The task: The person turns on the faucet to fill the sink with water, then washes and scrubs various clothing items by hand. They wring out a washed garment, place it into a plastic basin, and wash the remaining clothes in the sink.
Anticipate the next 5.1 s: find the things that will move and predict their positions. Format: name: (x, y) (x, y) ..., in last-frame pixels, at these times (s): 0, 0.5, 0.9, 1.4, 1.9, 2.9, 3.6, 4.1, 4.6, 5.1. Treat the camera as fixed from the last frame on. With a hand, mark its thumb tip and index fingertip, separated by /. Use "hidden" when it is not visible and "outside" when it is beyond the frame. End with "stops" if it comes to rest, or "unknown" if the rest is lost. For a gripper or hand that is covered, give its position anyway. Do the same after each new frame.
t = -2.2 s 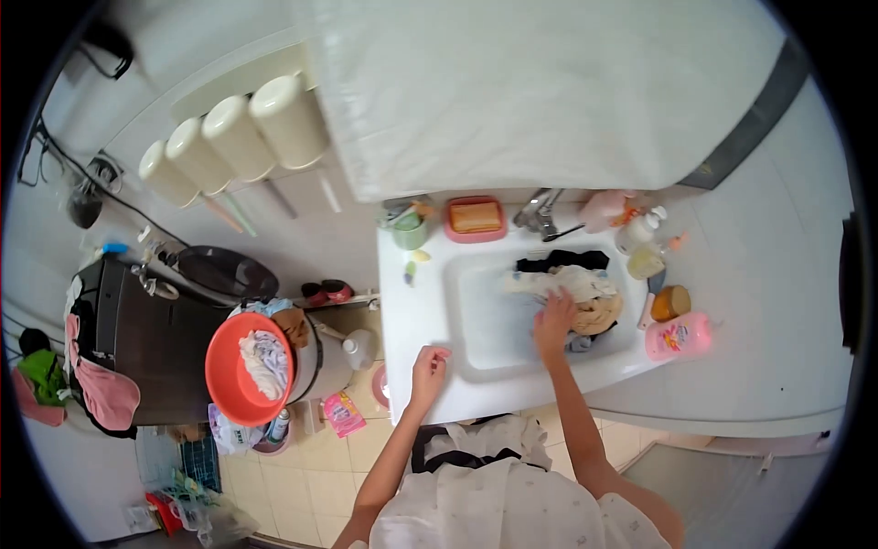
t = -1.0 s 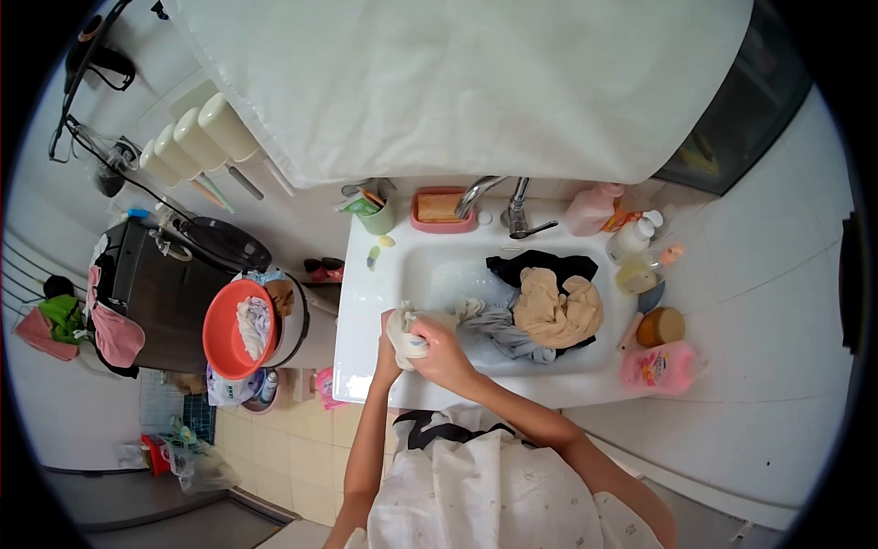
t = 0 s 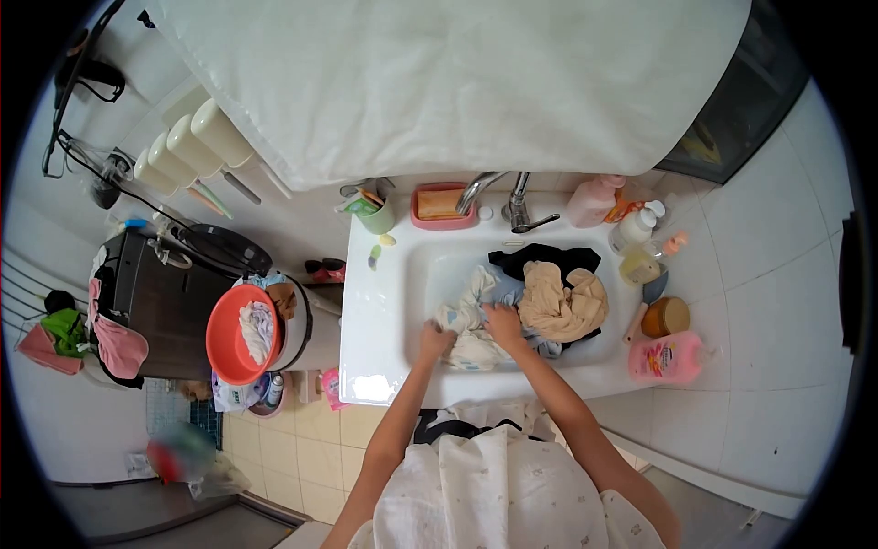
cream garment with blue print: (469, 338) (467, 344) (460, 346) (457, 342) (454, 306) (485, 327) (483, 338) (505, 328) (488, 304) (475, 315)
light blue garment: (503, 290) (502, 301) (484, 292) stops
left hand: (451, 332)/(439, 322) (442, 348)/(446, 329) (444, 366)/(441, 354) (415, 330)/(412, 334) (403, 292)/(397, 295) (432, 359)/(427, 350) (427, 368)/(442, 353) (447, 343)/(447, 334) (398, 298)/(406, 293) (398, 300)/(407, 297)
right hand: (486, 323)/(486, 309) (483, 299)/(476, 285) (477, 353)/(473, 337) (491, 346)/(494, 319) (497, 301)/(505, 287) (551, 297)/(547, 301) (536, 379)/(538, 359) (564, 310)/(564, 314) (578, 276)/(567, 252) (551, 264)/(541, 260)

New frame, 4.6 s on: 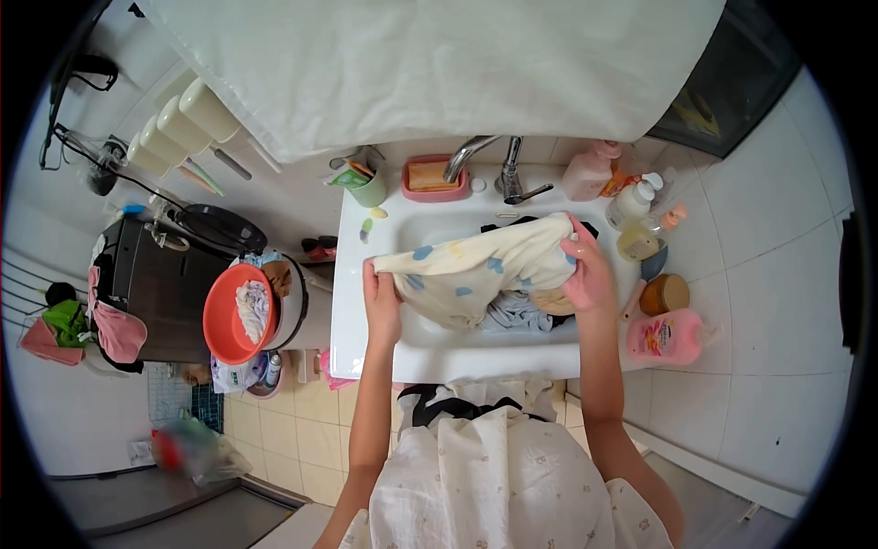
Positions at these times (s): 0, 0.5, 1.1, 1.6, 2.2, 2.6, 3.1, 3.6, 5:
cream garment with blue print: (473, 270) (464, 284) (460, 305) (467, 299) (464, 302) (464, 298) (464, 300) (463, 303) (467, 282)
left hand: (383, 266)/(391, 261) (386, 270)/(395, 267) (420, 309)/(412, 294) (439, 305)/(424, 289) (446, 314)/(448, 312) (444, 317)/(450, 313) (445, 317)/(451, 314) (446, 315)/(451, 312) (452, 278)/(446, 260)
right hand: (566, 240)/(555, 215) (542, 232)/(531, 228) (486, 297)/(480, 281) (478, 310)/(479, 306) (471, 311)/(471, 301) (461, 317)/(463, 311) (473, 303)/(471, 302) (465, 259)/(463, 254) (477, 266)/(479, 260)

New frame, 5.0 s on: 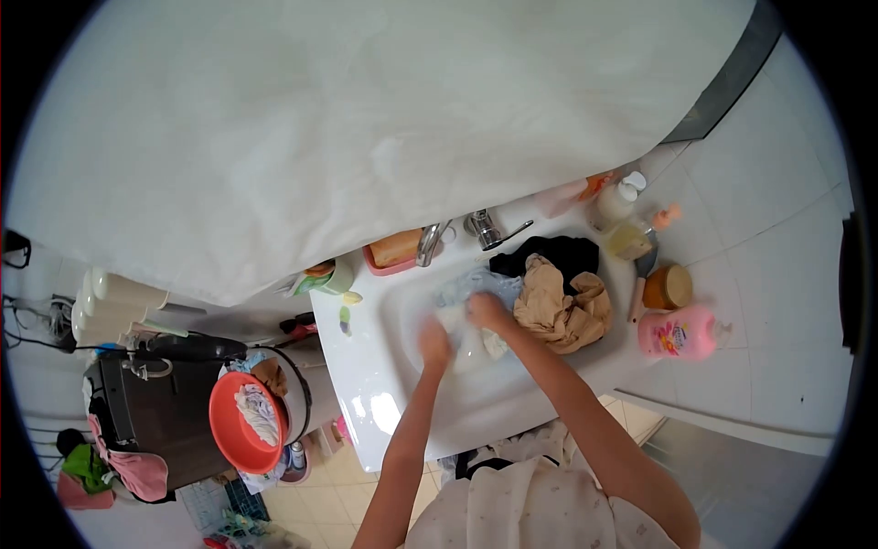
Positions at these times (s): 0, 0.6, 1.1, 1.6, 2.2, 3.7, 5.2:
cream garment with blue print: (464, 334) (465, 374) (448, 388) (440, 390) (456, 358) stops
left hand: (448, 335)/(436, 317) (452, 380)/(438, 370) (426, 397)/(415, 375) (410, 396)/(397, 377) (448, 344)/(444, 323) (454, 353)/(443, 340) (457, 345)/(439, 332)
right hand: (469, 314)/(469, 306) (478, 380)/(481, 368) (455, 394)/(465, 380) (453, 383)/(460, 368) (457, 347)/(457, 327) (460, 343)/(456, 325) (464, 344)/(461, 322)

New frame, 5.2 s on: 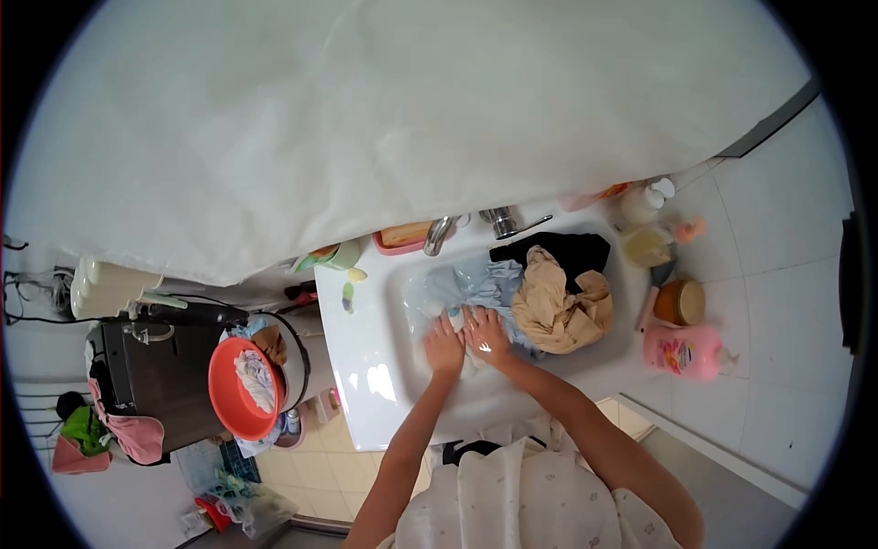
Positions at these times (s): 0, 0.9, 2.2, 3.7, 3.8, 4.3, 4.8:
cream garment with blue print: (458, 338) (472, 346) (472, 496) (471, 356) (471, 359) (469, 354) (469, 364)
left hand: (460, 331)/(443, 315) (443, 350)/(442, 338) (485, 364)/(462, 336) (463, 381)/(452, 353) (470, 383)/(456, 357) (478, 386)/(467, 363) (456, 392)/(454, 381)
right hand: (467, 331)/(466, 308) (483, 327)/(490, 308) (442, 481)/(442, 453) (484, 362)/(484, 349) (483, 368)/(483, 354) (475, 398)/(469, 361) (482, 393)/(485, 372)

